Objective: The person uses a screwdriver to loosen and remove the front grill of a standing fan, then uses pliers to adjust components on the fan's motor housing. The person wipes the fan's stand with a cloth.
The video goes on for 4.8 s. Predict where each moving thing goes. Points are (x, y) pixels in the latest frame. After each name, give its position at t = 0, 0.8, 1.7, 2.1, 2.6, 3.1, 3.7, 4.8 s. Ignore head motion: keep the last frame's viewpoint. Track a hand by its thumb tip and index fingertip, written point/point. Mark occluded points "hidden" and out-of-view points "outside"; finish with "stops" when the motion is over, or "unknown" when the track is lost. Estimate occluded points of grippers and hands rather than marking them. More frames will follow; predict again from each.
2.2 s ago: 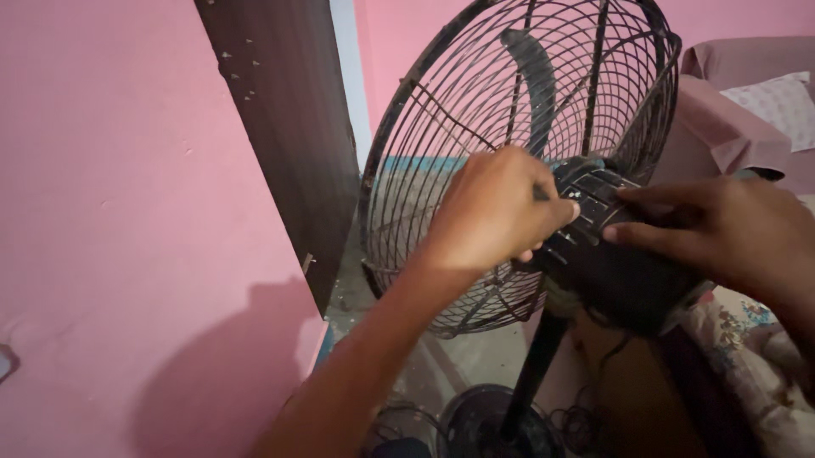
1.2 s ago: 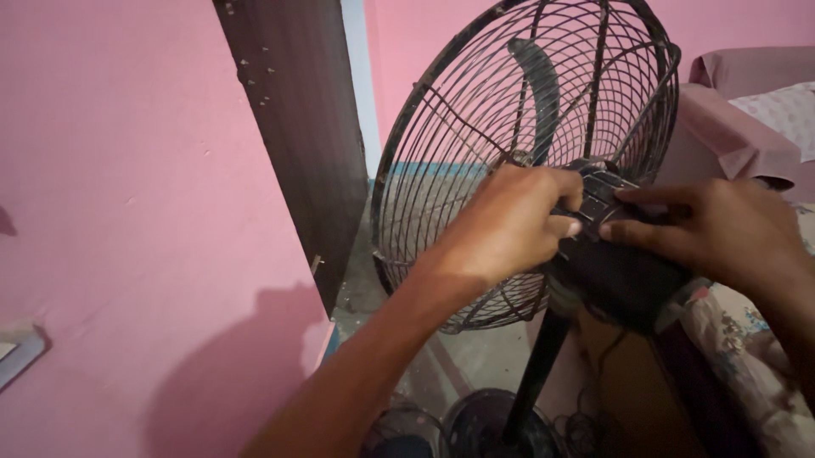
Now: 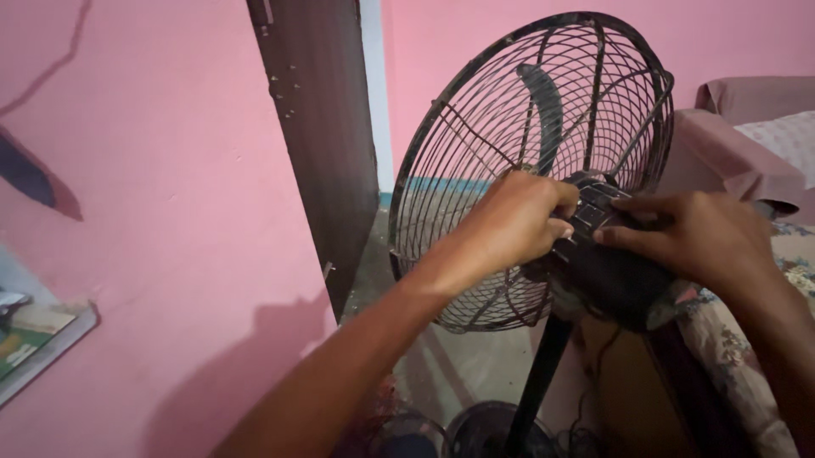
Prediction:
black standing fan: (588, 216) (592, 215) (594, 213) (589, 215) (588, 200) (584, 210) (559, 200) (535, 200)
black-handled screwdriver: hidden hidden hidden (563, 236) (583, 183) (572, 186) (515, 169) (486, 357)
left hand: (571, 229)/(569, 214) (564, 227)/(551, 220) (552, 233)/(551, 230) (552, 248)/(546, 230) (595, 209)/(582, 190) (579, 214)/(573, 197) (516, 183)/(518, 188) (473, 347)/(499, 360)
right hand: (607, 242)/(634, 210) (611, 243)/(644, 215) (605, 243)/(635, 209) (613, 223)/(629, 201) (705, 196)/(667, 215) (703, 214)/(662, 227) (611, 262)/(622, 236) (526, 305)/(579, 236)

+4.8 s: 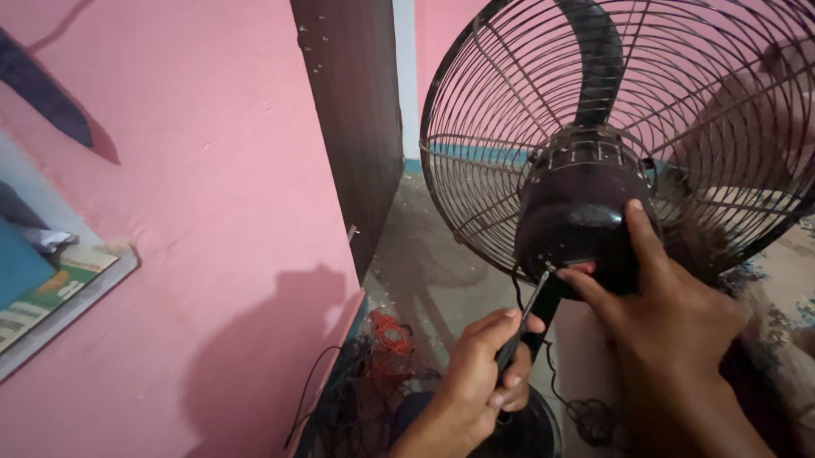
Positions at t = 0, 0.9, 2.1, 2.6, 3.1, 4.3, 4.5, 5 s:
black-handled screwdriver: (522, 324) (525, 321) (538, 310) (533, 320) (530, 320) (524, 324) (523, 322) (528, 318)
left hand: (509, 314)/(535, 328) (513, 313)/(539, 328) (536, 295)/(563, 297) (532, 307)/(559, 309) (528, 311)/(553, 311) (525, 314)/(548, 315) (520, 314)/(543, 314) (520, 306)/(548, 311)
right hand: (569, 274)/(636, 202) (565, 278)/(635, 205) (568, 276)/(638, 206) (567, 282)/(632, 208) (570, 279)/(637, 208) (553, 259)/(635, 207) (605, 230)/(642, 203) (573, 285)/(657, 202)

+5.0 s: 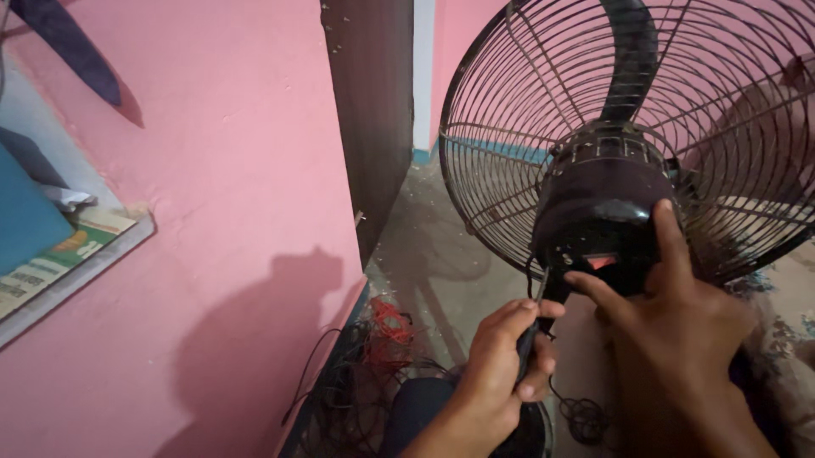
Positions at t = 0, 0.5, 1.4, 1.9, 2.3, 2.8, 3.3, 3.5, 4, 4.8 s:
black standing fan: (607, 158) (600, 156) (597, 154) (596, 155) (595, 156) (600, 155) (594, 155) (595, 155) (595, 156) (589, 153)
black-handled screwdriver: (535, 318) (547, 308) (547, 304) (546, 310) (545, 315) (553, 294) (553, 292) (552, 291) (556, 282) (551, 290)
left hand: (528, 306)/(555, 312) (537, 300)/(566, 315) (544, 290)/(542, 296) (540, 285)/(561, 290) (538, 289)/(562, 292) (543, 292)/(565, 290) (551, 288)/(544, 295) (539, 285)/(559, 291) (543, 295)/(537, 299) (548, 289)/(539, 294)
right hand: (580, 287)/(669, 206) (577, 281)/(662, 205) (571, 269)/(653, 199) (568, 272)/(649, 200) (568, 270)/(647, 200) (571, 271)/(652, 199) (568, 271)/(649, 199) (568, 270)/(646, 201) (565, 268)/(647, 197) (571, 275)/(644, 196)

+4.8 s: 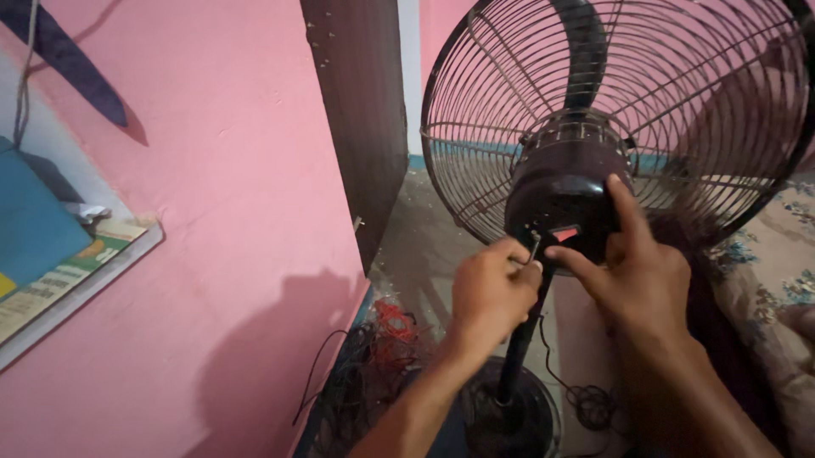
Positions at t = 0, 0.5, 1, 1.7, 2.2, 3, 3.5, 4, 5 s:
black-handled screwdriver: (530, 260) (605, 312) (793, 381) outside outside stops
beige and brown cloth: hidden outside outside outside outside outside outside outside (657, 314)
left hand: (535, 268)/(528, 273) (607, 281)/(608, 277) (801, 347)/(812, 329) outside outside outside outside outside (670, 329)/(668, 295)
right hand: (556, 253)/(621, 177) (619, 294)/(592, 294) outside/(783, 371) outside outside outside outside outside (669, 323)/(672, 295)

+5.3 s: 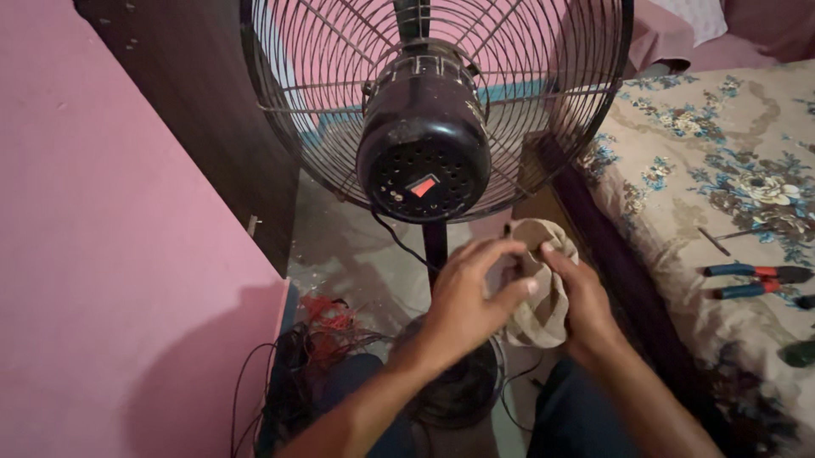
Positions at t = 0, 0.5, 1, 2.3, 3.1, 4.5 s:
black standing fan: (423, 76) (423, 76) (423, 76) (423, 76) (435, 90) (444, 176)
beige and brown cloth: (537, 282) (468, 287) (466, 271) (426, 314) (448, 324) (438, 294)
left hand: (535, 289)/(524, 236) (486, 285)/(469, 234) (486, 268)/(470, 230) (441, 311)/(414, 278) (454, 303)/(431, 282) (452, 275)/(443, 251)
right hand: (551, 245)/(527, 247) (489, 286)/(473, 275) (486, 253)/(471, 257) (459, 290)/(459, 268) (425, 260)/(435, 242) (429, 218)/(449, 190)

